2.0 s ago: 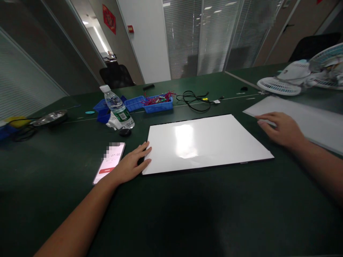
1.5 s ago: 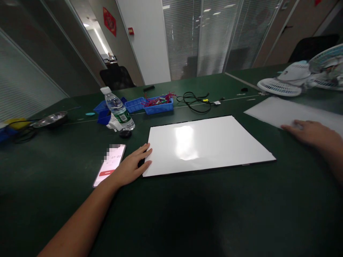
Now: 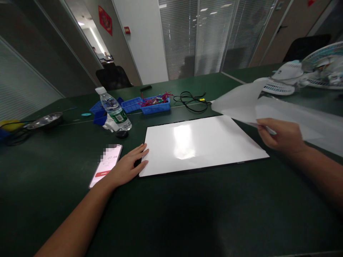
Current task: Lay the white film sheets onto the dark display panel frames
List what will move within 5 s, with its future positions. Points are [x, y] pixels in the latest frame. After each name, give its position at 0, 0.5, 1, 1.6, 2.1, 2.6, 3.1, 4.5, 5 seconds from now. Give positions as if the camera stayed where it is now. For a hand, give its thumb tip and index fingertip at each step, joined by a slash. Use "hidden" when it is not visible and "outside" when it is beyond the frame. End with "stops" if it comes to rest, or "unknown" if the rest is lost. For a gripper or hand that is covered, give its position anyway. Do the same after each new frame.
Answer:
translucent white film sheet: [260, 111] [246, 133] [232, 134] [220, 135] [214, 135] [213, 135] [202, 138] [198, 143] [199, 144]
right hand: [257, 130]/[253, 124] [251, 128]/[249, 121] [244, 132]/[241, 128] [249, 128]/[248, 125] [246, 132]/[240, 126] [247, 128]/[247, 123] [242, 137]/[237, 126] [243, 137]/[238, 135] [270, 121]/[284, 110]

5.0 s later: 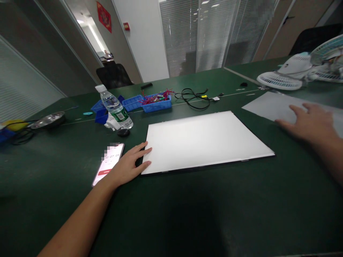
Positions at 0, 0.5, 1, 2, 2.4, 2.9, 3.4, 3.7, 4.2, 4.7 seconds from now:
translucent white film sheet: [297, 113] [300, 113] [300, 111] [243, 127] [228, 132] [208, 144] [203, 146] [203, 146] [205, 140] [206, 138]
right hand: [275, 117]/[291, 106] [274, 119]/[284, 116] [278, 115]/[292, 109] [272, 118]/[280, 111] [261, 124]/[266, 119] [253, 126]/[250, 125] [253, 127]/[248, 126] [250, 132]/[241, 129] stops

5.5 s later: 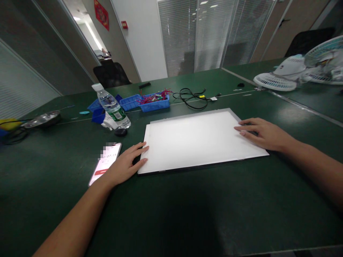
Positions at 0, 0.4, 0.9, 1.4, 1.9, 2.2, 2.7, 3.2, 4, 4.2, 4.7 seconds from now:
left hand: [148, 160]/[149, 147] [148, 160]/[149, 147] [147, 159]/[149, 148] [143, 156]/[147, 152] [148, 167]/[151, 153] [150, 177]/[155, 161] [151, 176]/[155, 162] [151, 176]/[155, 157] [147, 157]/[140, 142] [150, 158]/[139, 143] [153, 161]/[146, 144]
right hand: [241, 134]/[234, 129] [239, 136]/[233, 132] [239, 137]/[232, 132] [239, 136]/[231, 132] [241, 138]/[235, 134] [243, 157]/[228, 136] [241, 158]/[226, 142] [241, 158]/[227, 142] [251, 121]/[255, 126] [245, 122]/[247, 128] [243, 125]/[241, 127]

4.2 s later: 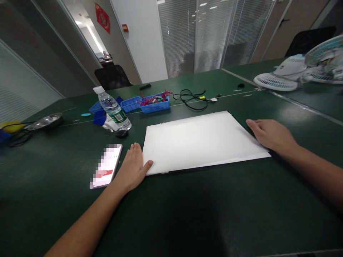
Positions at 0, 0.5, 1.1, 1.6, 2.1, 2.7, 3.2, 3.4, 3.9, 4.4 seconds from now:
dark display panel frame: hidden [206, 167] [208, 163] [210, 163] [207, 165] [205, 160] [203, 154] [203, 155] [202, 159] [203, 160]
translucent white film sheet: [199, 142] [199, 142] [202, 137] [203, 138] [200, 139] [199, 137] [198, 134] [199, 134] [199, 136] [198, 138]
left hand: [151, 160]/[139, 145] [154, 163]/[147, 145] [154, 164]/[147, 146] [156, 168]/[152, 142] [154, 172]/[165, 166] [150, 163]/[158, 159] [148, 157]/[158, 150] [149, 158]/[161, 152] [152, 155]/[157, 142] [151, 159]/[162, 154]
right hand: [246, 122]/[248, 129] [244, 126]/[241, 128] [252, 120]/[242, 119] [249, 129]/[244, 117] [248, 134]/[239, 122] [248, 136]/[237, 123] [248, 134]/[236, 122] [248, 134]/[236, 123] [248, 137]/[241, 128] [250, 136]/[249, 135]

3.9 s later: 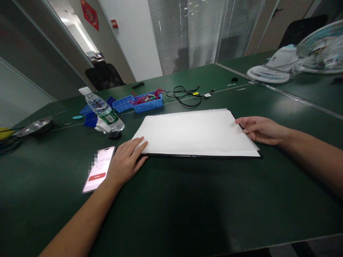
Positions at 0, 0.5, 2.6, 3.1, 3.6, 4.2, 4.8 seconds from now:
dark display panel frame: [196, 156] [196, 157] [282, 103] [265, 119] [244, 141] [191, 146] [189, 144]
translucent white film sheet: [191, 133] [191, 135] [275, 97] hidden hidden hidden hidden
left hand: [145, 155]/[148, 142] [143, 160]/[154, 154] [148, 159]/[146, 150] [148, 159]/[147, 150] [136, 149]/[140, 150] [147, 163]/[150, 146] [147, 164]/[147, 150]
right hand: [241, 132]/[233, 123] [242, 131]/[241, 130] [320, 115]/[308, 107] unknown

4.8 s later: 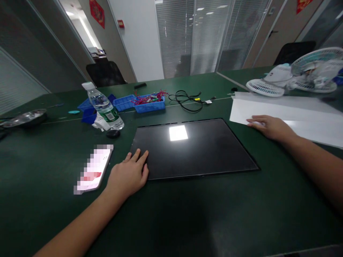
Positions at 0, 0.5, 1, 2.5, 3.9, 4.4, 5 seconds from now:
dark display panel frame: [189, 148] [183, 149] [187, 146] [171, 149] [188, 169] stops
glossy white sheet: [289, 117] [292, 118] [281, 116] [284, 117] [284, 117] [272, 115] [282, 115]
translucent white film sheet: [292, 101] [292, 101] [292, 101] [292, 101] [292, 101] [292, 101] [281, 112]
translucent white film sheet: hidden hidden [232, 105] [232, 137] [186, 143] stops
left hand: [146, 165]/[147, 152] [136, 155]/[133, 151] [144, 161]/[139, 147] [141, 154]/[140, 145] [137, 154]/[140, 146] [137, 153]/[140, 147] [145, 169]/[149, 153]
right hand: [248, 124]/[247, 121] [248, 123]/[250, 114] [249, 123]/[250, 119] [226, 138]/[222, 136] [230, 141]/[219, 135] [250, 123]/[255, 114] [261, 116]/[263, 117]

